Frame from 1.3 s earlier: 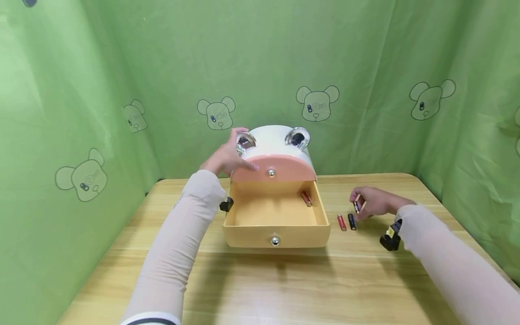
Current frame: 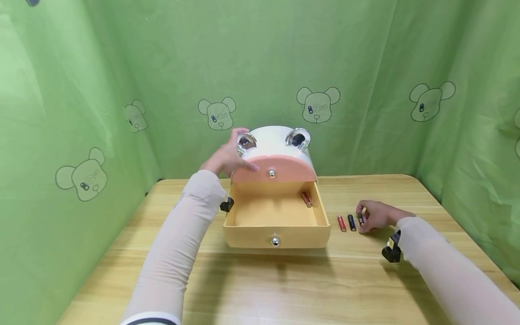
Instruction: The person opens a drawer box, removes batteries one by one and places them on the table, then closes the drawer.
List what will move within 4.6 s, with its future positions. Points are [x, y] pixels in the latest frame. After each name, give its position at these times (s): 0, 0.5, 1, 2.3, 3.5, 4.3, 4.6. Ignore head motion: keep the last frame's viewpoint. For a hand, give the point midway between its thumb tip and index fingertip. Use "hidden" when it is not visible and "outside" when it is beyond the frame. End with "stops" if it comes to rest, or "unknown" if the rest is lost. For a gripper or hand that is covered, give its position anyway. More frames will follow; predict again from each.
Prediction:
right hand: [370, 223] [369, 225] [370, 225] [369, 224] [354, 191] [324, 186] [315, 188]

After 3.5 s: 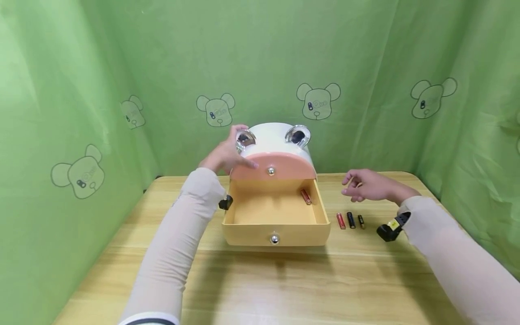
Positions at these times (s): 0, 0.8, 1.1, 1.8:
right hand: [354, 189] [324, 184] [315, 186] [304, 190]

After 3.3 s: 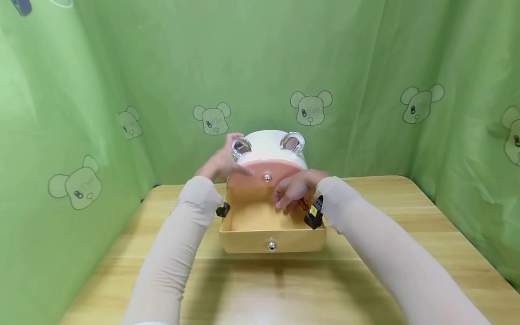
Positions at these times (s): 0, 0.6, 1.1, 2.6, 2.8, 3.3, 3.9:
dark red battery: [304, 206] hidden hidden hidden hidden hidden [282, 216]
right hand: [289, 206] [286, 211] [289, 213] [301, 219] [300, 220] [302, 218] [296, 217]

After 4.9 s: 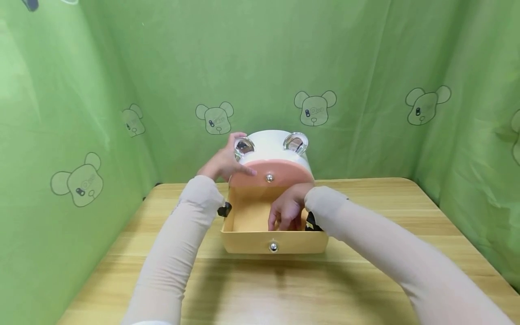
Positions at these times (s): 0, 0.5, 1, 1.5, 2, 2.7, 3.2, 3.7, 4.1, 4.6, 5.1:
dark red battery: hidden hidden hidden hidden [305, 222] [308, 222] [305, 223] [297, 215] [296, 209] [294, 200] [298, 193]
right hand: [293, 234] [298, 237] [304, 236] [309, 232] [314, 230] [318, 228] [315, 217] [308, 209] [305, 200] [306, 197] [311, 197]

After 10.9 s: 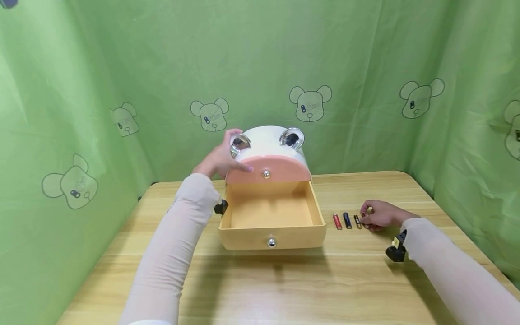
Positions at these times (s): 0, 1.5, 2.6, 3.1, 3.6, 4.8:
yellow drawer with silver knob: [271, 218] [271, 218] [271, 218] [271, 217] [273, 214] [268, 202]
right hand: [372, 219] [324, 205] [276, 242] [276, 241] [278, 236] [271, 217]

